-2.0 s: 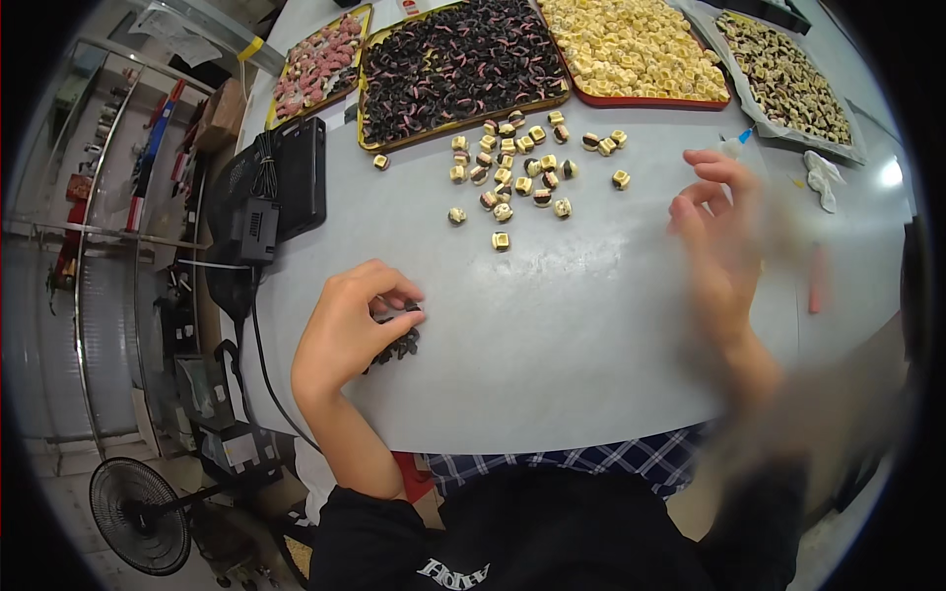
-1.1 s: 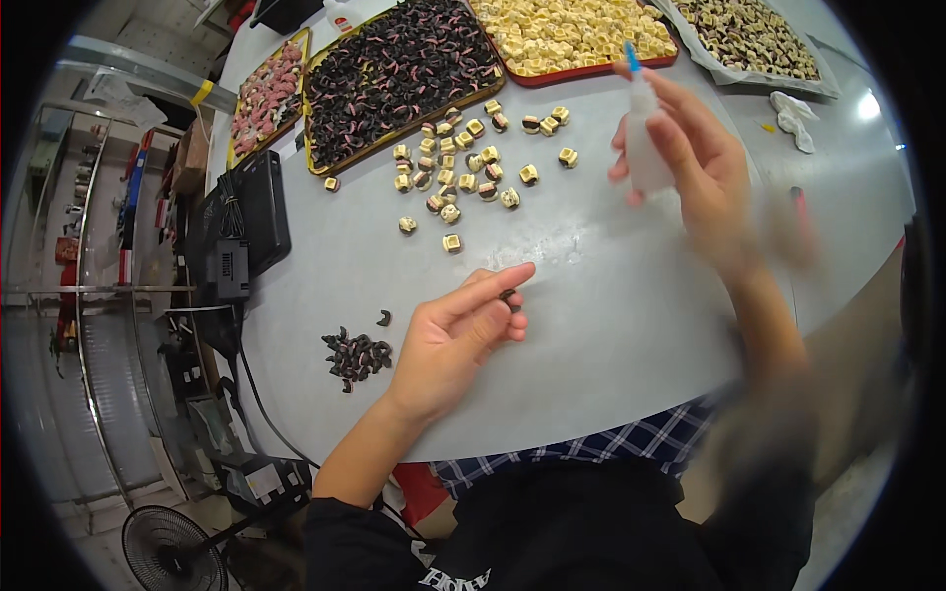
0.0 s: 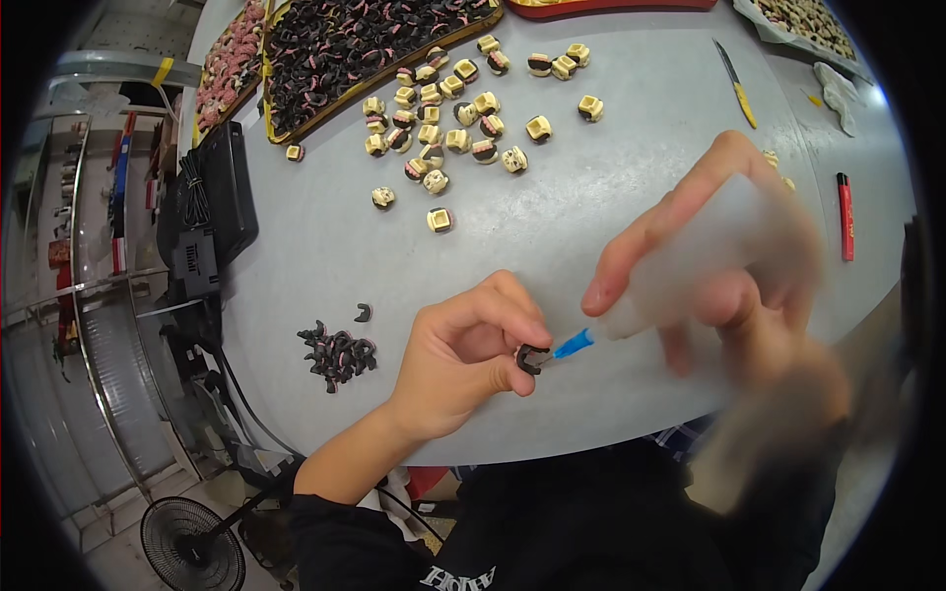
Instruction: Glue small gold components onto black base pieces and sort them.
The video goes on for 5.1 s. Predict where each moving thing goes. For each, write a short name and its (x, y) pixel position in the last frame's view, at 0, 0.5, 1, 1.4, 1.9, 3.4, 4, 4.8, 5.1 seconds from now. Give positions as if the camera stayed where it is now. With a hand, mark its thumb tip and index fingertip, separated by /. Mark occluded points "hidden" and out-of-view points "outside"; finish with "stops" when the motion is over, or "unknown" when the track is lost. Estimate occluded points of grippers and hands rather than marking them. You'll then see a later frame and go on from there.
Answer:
glue bottle with blue nozzle: (695, 259) (683, 266) (684, 272) (687, 272) (714, 250) (713, 85) stops
black curved base piece: (529, 359) (529, 361) (529, 363) (532, 363) (531, 354) (498, 350) (510, 365) (532, 362) (532, 361)
small pale gold component: hidden hidden hidden hidden hidden (579, 329) (532, 354) (547, 369) (548, 368)
right hand: (771, 281)/(676, 204) (736, 298)/(664, 222) (736, 315)/(671, 228) (724, 360)/(677, 222) (776, 306)/(716, 181) (616, 332)/(614, 317) (552, 362)/(538, 326) (558, 379)/(510, 328) (565, 377)/(513, 334)

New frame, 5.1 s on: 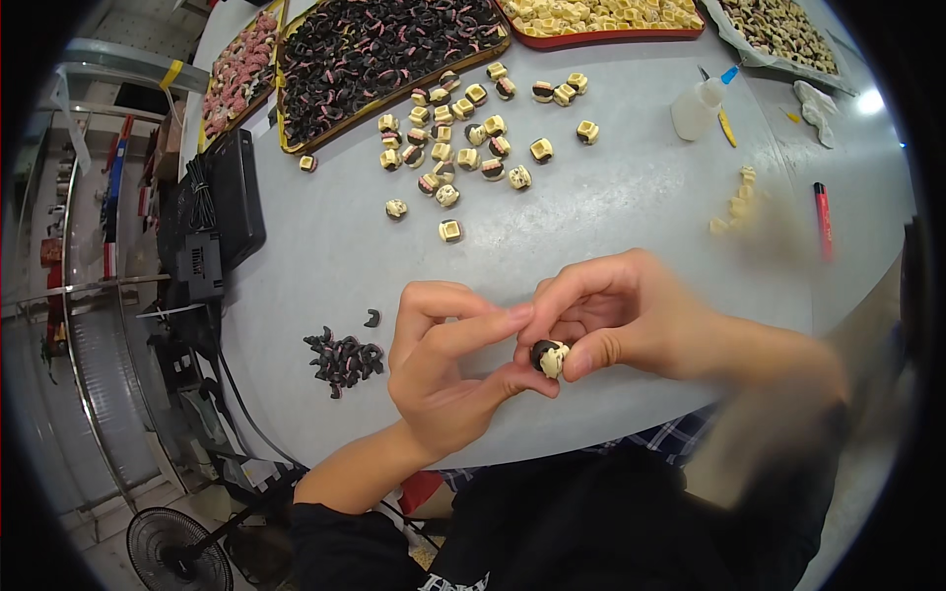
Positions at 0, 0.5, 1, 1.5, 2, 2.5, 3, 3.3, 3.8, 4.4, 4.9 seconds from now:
black curved base piece: (540, 355) (553, 317) (563, 317) (573, 331) (552, 364) (545, 369) (539, 371) (540, 363) (548, 374) (551, 395) (556, 395)
small pale gold component: (554, 361) (570, 317) (570, 305) (571, 315) (548, 354) (543, 359) (543, 362) (548, 356) (549, 365) (545, 386) (549, 386)
left hand: (559, 386)/(521, 311) (550, 378)/(497, 307) (556, 374)/(522, 316) (561, 374)/(529, 317) (570, 379)/(537, 327) (554, 373)/(545, 327) (534, 367)/(553, 325) (532, 358)/(557, 325) (557, 376)/(542, 334) (574, 405)/(543, 360) (573, 401)/(548, 359)
right hand: (570, 366)/(523, 330) (584, 324)/(534, 301) (585, 298)/(535, 308) (584, 307)/(550, 322) (556, 344)/(533, 355) (553, 349)/(531, 369) (556, 355)/(529, 356) (563, 352)/(530, 342) (559, 355)/(537, 362) (556, 366)/(545, 387) (559, 372)/(546, 383)

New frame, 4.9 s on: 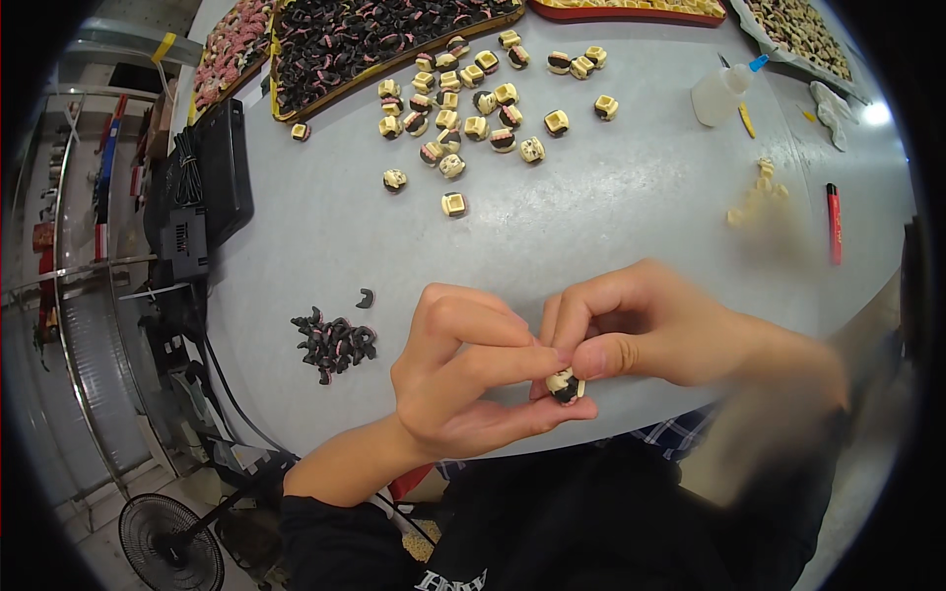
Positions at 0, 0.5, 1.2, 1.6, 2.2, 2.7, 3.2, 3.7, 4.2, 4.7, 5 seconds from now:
black curved base piece: (568, 390) (559, 363) (565, 413) (571, 465) (568, 464) (570, 412) (563, 334) (567, 363) (569, 456) stops
small pale gold component: (560, 380) (565, 355) (558, 403) (569, 453) (566, 454) (567, 401) (572, 322) (576, 352) (581, 444) stops
left hand: (583, 396)/(562, 351) (552, 352)/(561, 329) (577, 400)/(567, 374) (572, 443)/(569, 434) (572, 445)/(573, 434) (573, 409)/(575, 381) (553, 351)/(549, 292) (558, 367)/(568, 314) (571, 447)/(582, 415) (569, 453)/(582, 416) (573, 464)/(583, 420)
right hand: (573, 365)/(557, 376) (578, 347)/(545, 335) (576, 386)/(557, 392) (582, 445)/(573, 440) (581, 443)/(575, 436) (587, 414)/(566, 391) (580, 327)/(561, 322) (591, 354)/(560, 338) (598, 441)/(573, 430) stops

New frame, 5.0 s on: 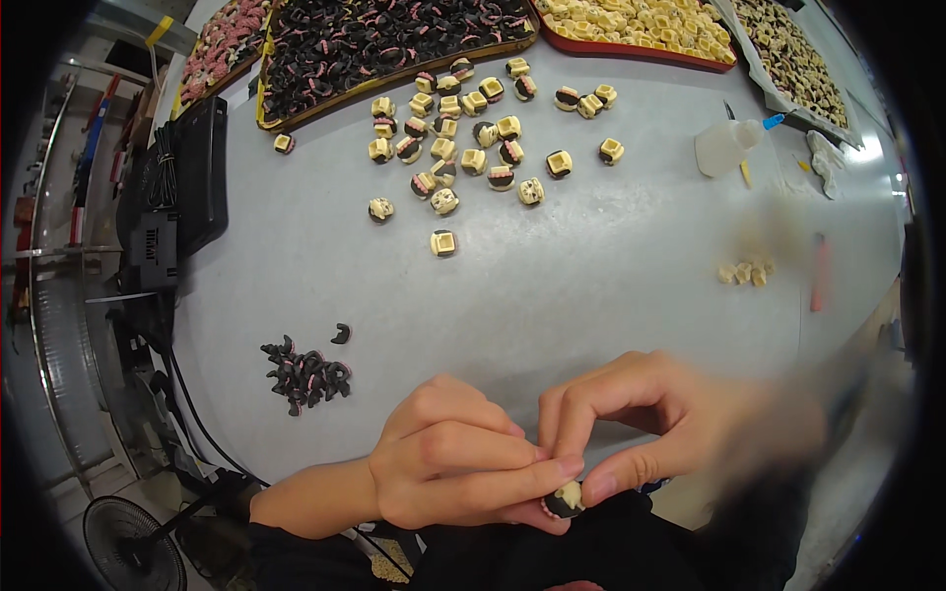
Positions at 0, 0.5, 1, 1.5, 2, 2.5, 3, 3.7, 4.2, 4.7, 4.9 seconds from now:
glue bottle with blue nozzle: (727, 146) (727, 146) (727, 146) (727, 146) (727, 146) (724, 138) (730, 168) (760, 234) (742, 286) (727, 314) (713, 335)
black curved base piece: (559, 505) (548, 367) (533, 276) stops
small pale gold component: (571, 493) (558, 357) (534, 269) stops
black curved base piece: (341, 334) (341, 334) (341, 334) (341, 334) (341, 334) (341, 334) (419, 300) (540, 414) (553, 402) (565, 436) (559, 439)
left hand: (556, 512)/(570, 475) (534, 379)/(544, 338) (424, 289)/(416, 264) (230, 262)/(196, 297) (246, 253)/(208, 290) (348, 327)/(322, 307) (428, 278)/(413, 276) (527, 417)/(535, 388) (530, 427)/(564, 376) (555, 472)/(568, 411) (555, 466)/(574, 418)
right hand: (589, 498)/(562, 485) (579, 383)/(564, 370) (678, 185)/(660, 180) (816, 153)/(821, 137) (733, 123)/(748, 103) (708, 131)/(706, 99) (752, 149)/(706, 76) (811, 207)/(724, 173) (835, 285)/(716, 220) (827, 336)/(696, 265) (807, 366)/(678, 288)

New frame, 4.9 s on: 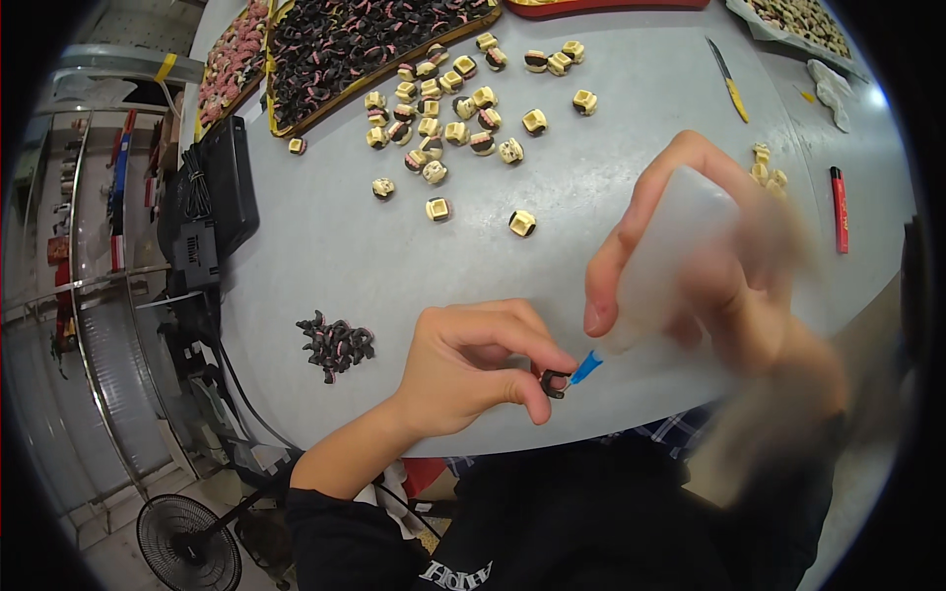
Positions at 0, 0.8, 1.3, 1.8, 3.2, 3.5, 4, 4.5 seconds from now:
glue bottle with blue nozzle: (665, 254) (660, 267) (696, 269) (697, 271) (702, 79) stops
black curved base piece: (553, 383) (553, 387) (551, 367) (552, 363) (530, 354) (528, 352) (524, 348) (519, 346)
small pale gold component: hidden hidden hidden hidden hidden hidden (570, 240) (585, 228)
left hand: (555, 414)/(569, 362) (554, 405)/(568, 366) (554, 393)/(564, 346) (555, 385)/(565, 338) (523, 350)/(541, 315) unknown
right hand: (763, 270)/(638, 216) (771, 295)/(637, 219) (758, 313)/(668, 205) (752, 309)/(690, 193) (736, 234)/(744, 198) (707, 204)/(711, 189) (605, 248)/(581, 239) (611, 243)/(595, 227)

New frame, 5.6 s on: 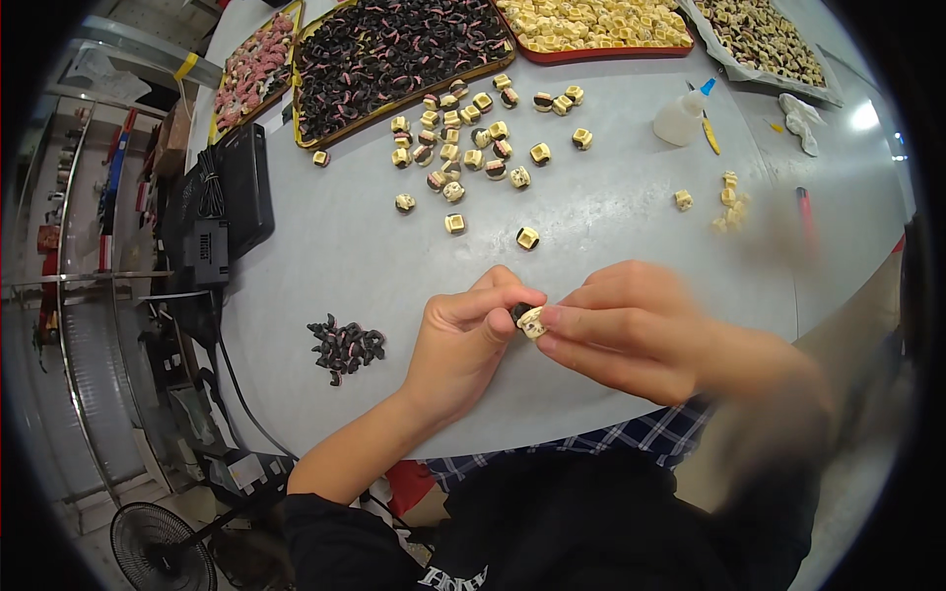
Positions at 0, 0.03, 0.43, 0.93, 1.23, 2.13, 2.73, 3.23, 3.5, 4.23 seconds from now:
black curved base piece: (520, 312) (520, 312) (517, 313) (518, 305) (521, 308) (472, 289) (457, 292) (451, 255) (448, 238) (448, 238)
small pale gold component: (534, 322) (534, 325) (530, 326) (529, 313) (533, 312) (476, 299) (470, 290) (453, 250) (445, 232) (445, 232)
left hand: (500, 322)/(545, 305) (500, 322)/(545, 305) (492, 316)/(545, 303) (496, 306)/(547, 297) (507, 321)/(538, 287) (478, 310)/(502, 285) (490, 305)/(471, 259) (376, 265)/(353, 226) (376, 345)/(362, 321) (429, 263)/(432, 263)
right hand: (573, 350)/(564, 331) (573, 350)/(564, 331) (568, 340)/(545, 343) (569, 343)/(555, 321) (565, 337)/(555, 322) (636, 272)/(619, 260) (692, 133)/(721, 102) (661, 116)/(668, 83) (663, 114)/(667, 86) (659, 112)/(657, 70)

